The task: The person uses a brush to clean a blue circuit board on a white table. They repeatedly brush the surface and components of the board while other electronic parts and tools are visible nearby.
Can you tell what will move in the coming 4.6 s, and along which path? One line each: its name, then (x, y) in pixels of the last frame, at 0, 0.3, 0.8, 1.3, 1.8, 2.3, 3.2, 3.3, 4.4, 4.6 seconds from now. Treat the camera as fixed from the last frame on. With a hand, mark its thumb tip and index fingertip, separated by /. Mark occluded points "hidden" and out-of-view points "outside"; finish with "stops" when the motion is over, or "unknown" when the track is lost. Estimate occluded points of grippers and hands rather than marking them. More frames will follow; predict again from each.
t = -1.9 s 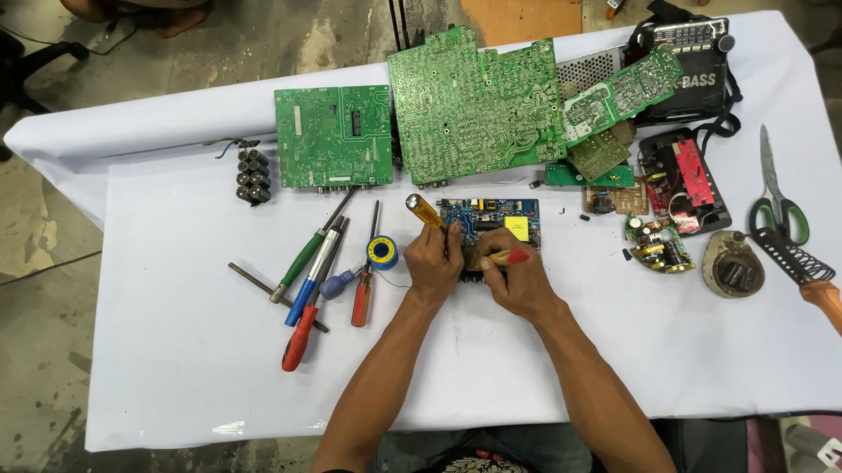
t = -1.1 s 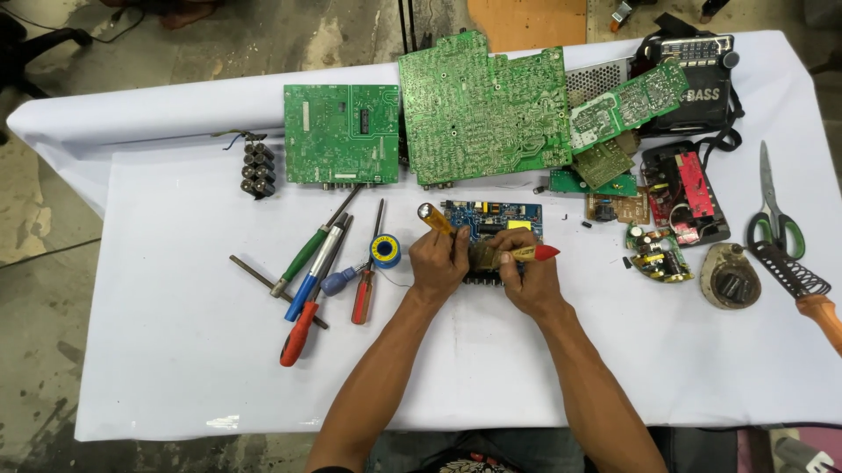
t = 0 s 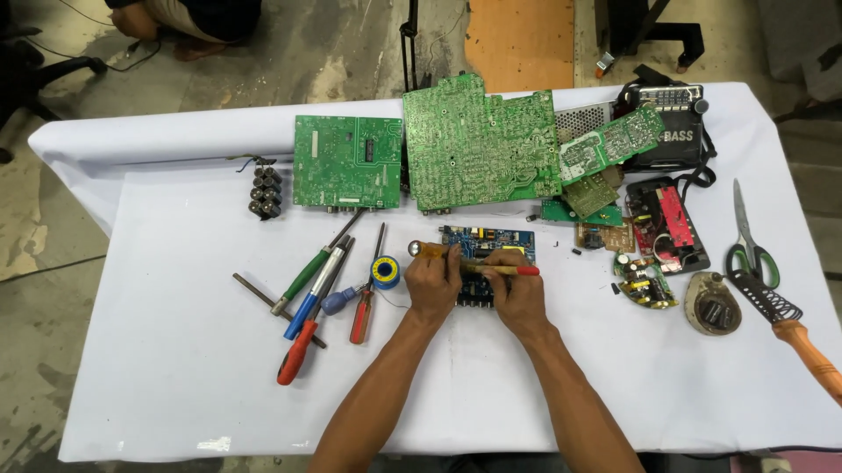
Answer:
wooden paintbrush with red tip: (500, 269) (506, 269) (508, 270) (503, 274) (508, 271) (520, 271) (520, 261) (523, 263) stops
amber-handled screwdriver: (430, 251) (430, 246) (425, 246) (424, 244) (426, 244) (450, 238) (438, 253) (445, 246) (441, 259) (453, 249)
left hand: (458, 246)/(452, 256) (457, 245)/(450, 256) (452, 241)/(446, 255) (455, 242)/(448, 253) (458, 250)/(453, 262) (472, 254)/(460, 273) stops
right hand: (484, 267)/(492, 263) (491, 265)/(496, 261) (490, 265)/(489, 264) (485, 269)/(484, 269) (494, 267)/(496, 266) (511, 263)/(507, 267) (512, 257)/(514, 260) (518, 256)/(520, 258) (513, 264)/(515, 266) (513, 264)/(513, 267)

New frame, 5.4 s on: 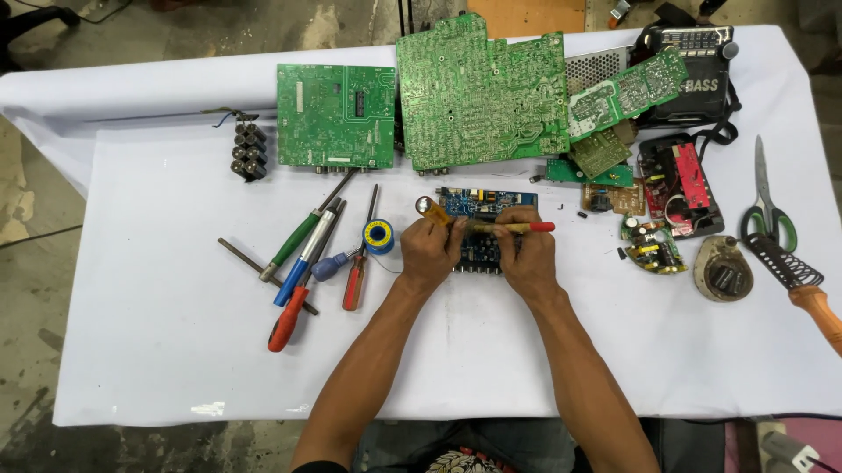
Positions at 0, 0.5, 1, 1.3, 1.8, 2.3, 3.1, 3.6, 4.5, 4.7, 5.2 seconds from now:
wooden paintbrush with red tip: (508, 229) (500, 221) (505, 222) (507, 221) (507, 226) (502, 223) (506, 221) (562, 203) (568, 206) (579, 213) (512, 224)
amber-handled screwdriver: (438, 215) (425, 211) (416, 235) (428, 236) (421, 233) (417, 229) (412, 244) (424, 244) (429, 243) stops
right hand: (498, 222)/(504, 221) (491, 220)/(496, 212) (498, 217)/(504, 204) (503, 218)/(508, 205) (500, 225)/(505, 209) (493, 222)/(498, 211) (496, 220)/(500, 212) (557, 201)/(562, 184) (561, 203)/(565, 187) (574, 206)/(579, 187) (503, 220)/(508, 204)

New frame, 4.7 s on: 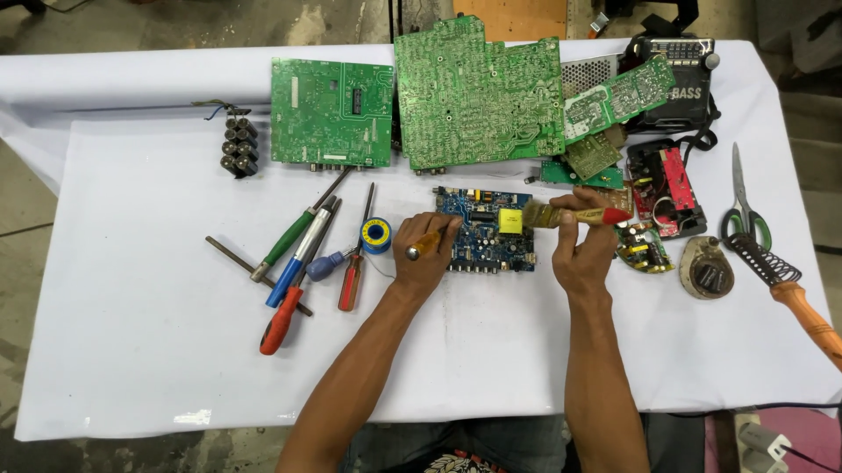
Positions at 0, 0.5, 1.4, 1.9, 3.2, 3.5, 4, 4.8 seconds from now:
wooden paintbrush with red tip: (576, 215) (511, 226) (506, 228) (498, 230) (516, 213) (524, 210) stops
right hand: (571, 209)/(576, 191) (501, 222)/(507, 206) (496, 225)/(501, 223) (488, 229)/(493, 226) (510, 211)/(517, 206) (516, 206)/(523, 202) (512, 210)/(520, 203) (514, 209)/(515, 202)

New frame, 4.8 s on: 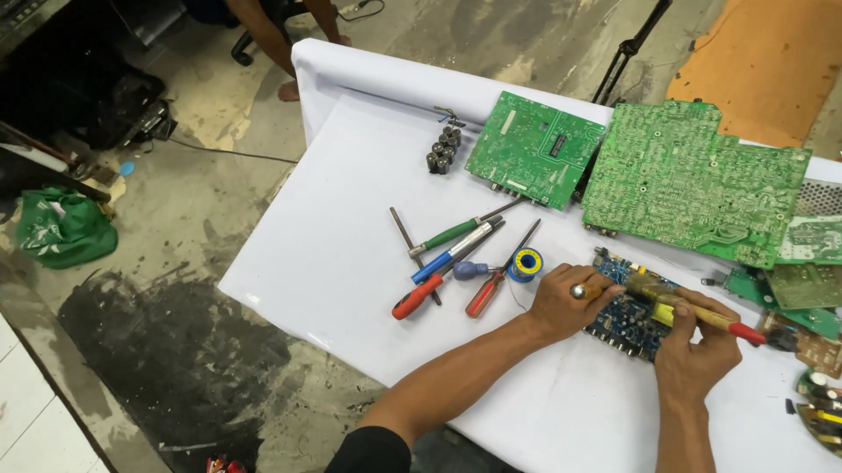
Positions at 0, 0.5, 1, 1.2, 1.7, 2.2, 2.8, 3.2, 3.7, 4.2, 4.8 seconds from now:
wooden paintbrush with red tip: (695, 311) (690, 309) (690, 312) (704, 317) (690, 314) (689, 318) (677, 315) (686, 318) (676, 313) stops
amber-handled screwdriver: (589, 288) (586, 290) (578, 291) (573, 286) (561, 283) stops
left hand: (620, 288)/(605, 290) (620, 288)/(605, 289) (619, 288)/(604, 293) (618, 284)/(604, 292) (612, 284)/(600, 291) (612, 296)/(599, 304) (617, 294)/(606, 301) (615, 293)/(608, 301) (617, 293)/(608, 303) (620, 294)/(611, 303) (623, 295)/(616, 304)
right hand: (687, 302)/(690, 296) (682, 299)/(688, 294) (677, 301)/(684, 300) (694, 309)/(701, 308) (676, 308)/(685, 307) (676, 308)/(685, 311) (669, 308)/(673, 310) (677, 311)/(680, 309) (669, 309)/(676, 309) (663, 310)/(673, 309) (666, 305)/(678, 302)

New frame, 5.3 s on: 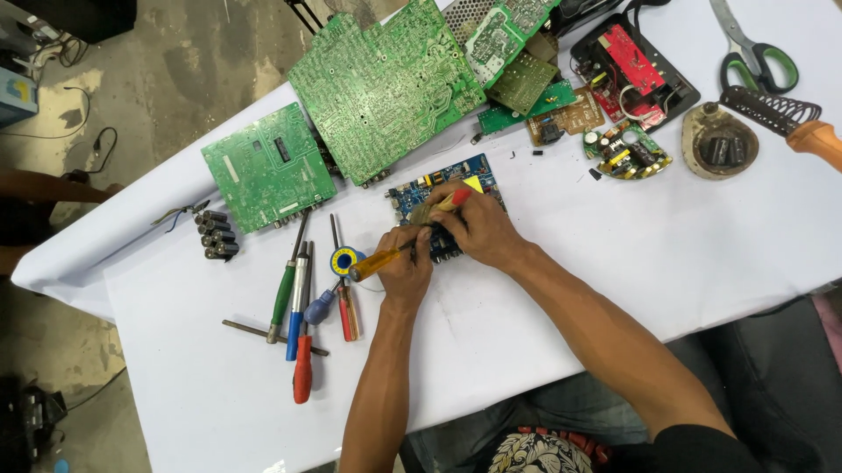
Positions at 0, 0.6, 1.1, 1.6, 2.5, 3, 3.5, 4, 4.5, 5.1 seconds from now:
wooden paintbrush with red tip: (441, 206) (442, 199) (444, 200) (446, 199) (470, 194) (515, 164) (501, 165) (482, 175) (479, 175) (450, 197)
amber-handled screwdriver: (376, 263) (372, 263) (371, 260) (377, 262) (395, 256) (376, 244) (375, 251) (375, 241) (382, 247) (389, 255)
left hand: (424, 225)/(426, 234) (422, 224)/(424, 233) (419, 224)/(423, 235) (422, 223)/(423, 233) (426, 222)/(424, 234) (407, 218)/(409, 230) (401, 214)/(403, 224) (409, 213)/(408, 227) stops
right hand: (432, 210)/(432, 201) (433, 204)/(425, 187) (439, 201)/(432, 182) (438, 201)/(430, 183) (464, 192)/(456, 183) (509, 161)/(499, 155) (496, 162)/(489, 149) (475, 173)/(470, 156) (476, 178)/(474, 171) (447, 197)/(445, 196)

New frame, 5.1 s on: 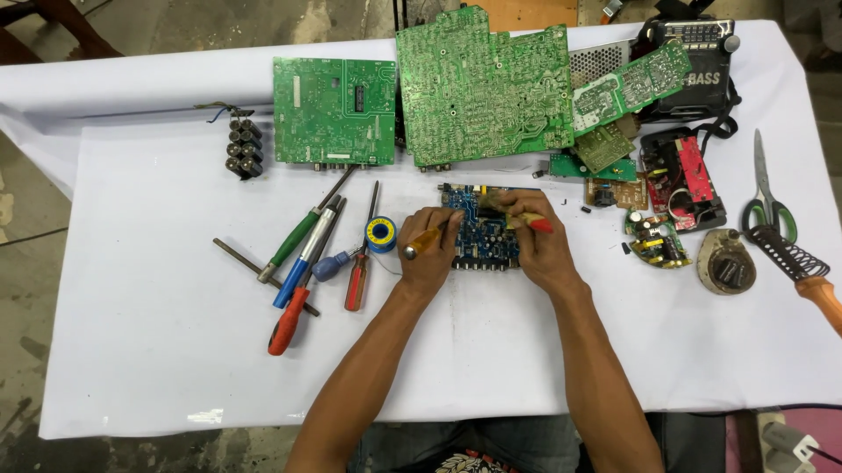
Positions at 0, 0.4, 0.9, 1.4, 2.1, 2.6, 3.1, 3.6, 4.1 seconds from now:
wooden paintbrush with red tip: (516, 214) (508, 214) (520, 218) (513, 223) (515, 238) (511, 239) (528, 236) stops
amber-handled screwdriver: (424, 243) (420, 237) (421, 234) (422, 233) (436, 238) (441, 234) (437, 231) (439, 240) (439, 251)
left hand: (462, 212)/(456, 219) (460, 211)/(455, 220) (463, 215)/(457, 221) (464, 215)/(456, 226) (470, 225)/(460, 238) (470, 228)/(459, 237) (469, 229)/(460, 244) (478, 234)/(468, 248) (479, 240)/(470, 252)
right hand: (512, 214)/(511, 212) (503, 217)/(501, 215) (508, 217)/(511, 213) (508, 225)/(507, 221) (493, 242)/(498, 237) (494, 244)/(496, 240) (506, 241)/(511, 233) (519, 236)/(524, 232) (517, 239)/(525, 241)

